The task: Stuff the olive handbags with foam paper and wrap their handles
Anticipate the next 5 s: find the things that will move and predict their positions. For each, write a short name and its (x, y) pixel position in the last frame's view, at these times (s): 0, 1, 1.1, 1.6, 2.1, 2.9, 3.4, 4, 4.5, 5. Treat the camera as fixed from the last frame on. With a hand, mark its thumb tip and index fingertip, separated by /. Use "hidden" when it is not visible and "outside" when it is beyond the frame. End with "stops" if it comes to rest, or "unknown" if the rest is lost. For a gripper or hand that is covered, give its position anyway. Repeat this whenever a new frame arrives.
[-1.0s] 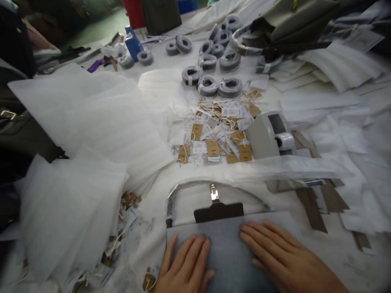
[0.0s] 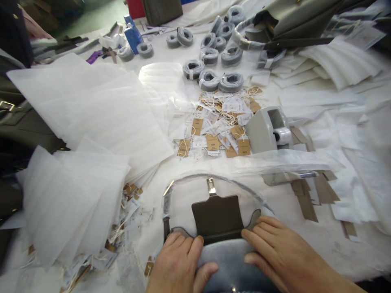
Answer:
olive handbag with gold clasp: (221, 254) (220, 242) (222, 245) (229, 263) (231, 279) (232, 285) outside outside (234, 291) (231, 279)
large white foam sheet: (229, 267) (223, 253) (229, 259) (249, 287) outside outside outside outside outside (238, 286)
right hand: (248, 253)/(245, 245) (237, 232)/(242, 230) (234, 228)/(242, 230) (234, 229)/(240, 225) (219, 223)/(205, 209) (245, 281)/(221, 286) outside/(229, 290) outside/(233, 285) outside/(235, 290) outside

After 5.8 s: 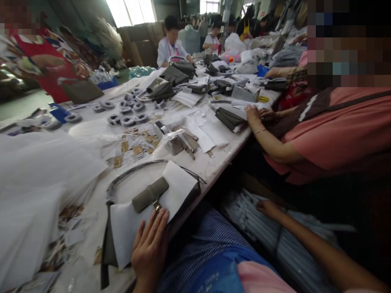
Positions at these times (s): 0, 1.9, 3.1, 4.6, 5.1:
small rectangular white foam pad: hidden hidden hidden (179, 113) (172, 133)
left hand: (166, 226)/(167, 213) (158, 230)/(168, 213) (162, 230)/(166, 213) unknown
right hand: (251, 207)/(257, 211) (249, 205)/(244, 200) (188, 212)/(171, 215) (187, 112)/(183, 110) unknown

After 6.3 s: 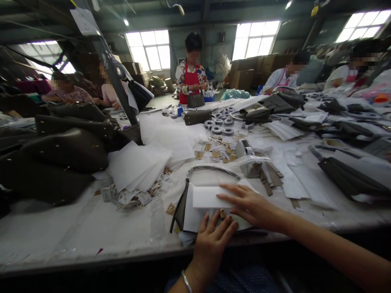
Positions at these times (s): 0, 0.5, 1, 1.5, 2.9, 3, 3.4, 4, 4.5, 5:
large white foam sheet: (219, 212) (221, 213) (223, 214) (223, 213) (220, 212) (218, 211) (210, 204) (211, 203) (210, 202) (207, 202)
long folded foam strip: (211, 236) (214, 237) (215, 238) (214, 236) (217, 238) (215, 237) (217, 221) (227, 213) (226, 212) (223, 212)
small rectangular white foam pad: (220, 197) (223, 211) (224, 211) (225, 212) (221, 208) (219, 207) (213, 198) (211, 198) stops
long translucent paper strip: hidden hidden hidden hidden hidden hidden hidden (301, 179) (316, 187) (257, 256)
left hand: (226, 233)/(237, 224) (225, 236)/(233, 226) (222, 235)/(231, 227) (221, 243)/(230, 230) (216, 224)/(228, 212) (213, 222)/(227, 211) (212, 217)/(215, 203) (209, 216)/(215, 204) (206, 215)/(215, 204) (206, 214)/(211, 200)
right hand: (230, 211)/(218, 199) (229, 224)/(215, 212) (228, 223)/(213, 215) (227, 222)/(217, 218) (248, 241)/(249, 233) (244, 236)/(247, 234) (240, 230)/(232, 217) (290, 190)/(286, 187) (316, 192)/(307, 190) (272, 252)/(265, 251)

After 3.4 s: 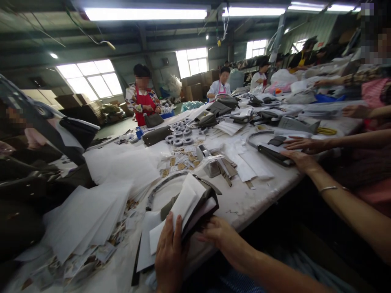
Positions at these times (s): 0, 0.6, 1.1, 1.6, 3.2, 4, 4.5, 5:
olive handbag with gold clasp: (180, 218) (181, 216) (180, 215) (178, 215) (170, 211) (192, 217) (193, 218) (190, 220)
large white foam sheet: (177, 221) (179, 220) (177, 219) (173, 221) (162, 217) (192, 223) (197, 224) (192, 226)
long folded foam strip: (186, 236) (196, 223) (195, 222) (191, 223) (180, 220) (199, 248) (200, 250) (195, 251)
small rectangular white foam pad: (178, 214) (179, 214) (178, 213) (176, 212) (163, 211) (194, 217) (199, 221) (195, 222)
long translucent paper strip: hidden (246, 163) (254, 166) (229, 251) (201, 183) (227, 240) (204, 183) (200, 185)
left hand: (184, 234)/(179, 218) (181, 234)/(181, 219) (179, 235)/(181, 219) (177, 234)/(174, 218) (171, 231)/(162, 216) (193, 237)/(200, 221) (200, 241)/(208, 224) (196, 238)/(205, 224)
right hand: (204, 235)/(196, 225) (244, 175)/(241, 174) (256, 170)/(251, 171) (237, 240)/(234, 242) (190, 181)/(187, 171) (239, 194)/(237, 185) (196, 185)/(197, 183) (193, 183)/(196, 183)

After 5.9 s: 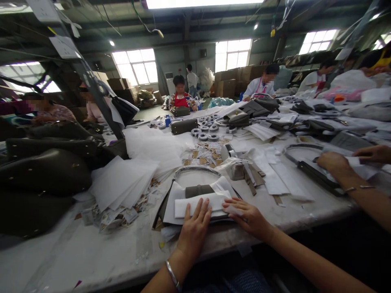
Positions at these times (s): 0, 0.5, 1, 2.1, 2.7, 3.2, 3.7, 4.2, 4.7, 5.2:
long translucent paper strip: (226, 202) (226, 205) (227, 209) (222, 199) (223, 200) (224, 198) (224, 201) (225, 200) (236, 242) (246, 256)
left hand: (206, 219)/(212, 207) (218, 222)/(221, 206) (223, 214)/(220, 205) (229, 218)/(224, 207) (228, 218)/(229, 209) stops
right hand: (231, 216)/(223, 210) (235, 220)/(224, 215) (244, 234)/(227, 213) (233, 220)/(226, 210) (241, 224)/(233, 212) (240, 225)/(229, 211) (212, 188)/(214, 190) (256, 252)/(244, 238) (252, 255)/(239, 254) (262, 268)/(250, 268)

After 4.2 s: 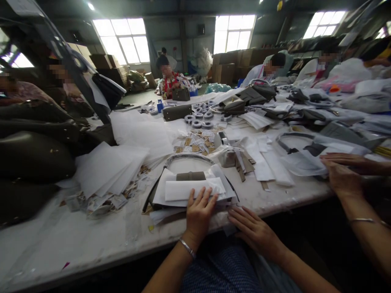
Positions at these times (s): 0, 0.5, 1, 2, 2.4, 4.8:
long translucent paper strip: (215, 186) (223, 225) (231, 236) (214, 185) stops
right hand: (240, 232)/(230, 220) (236, 235)/(224, 234) (244, 246)/(233, 246) (212, 182)/(214, 183) (214, 176)/(214, 177) (230, 138)/(231, 141)

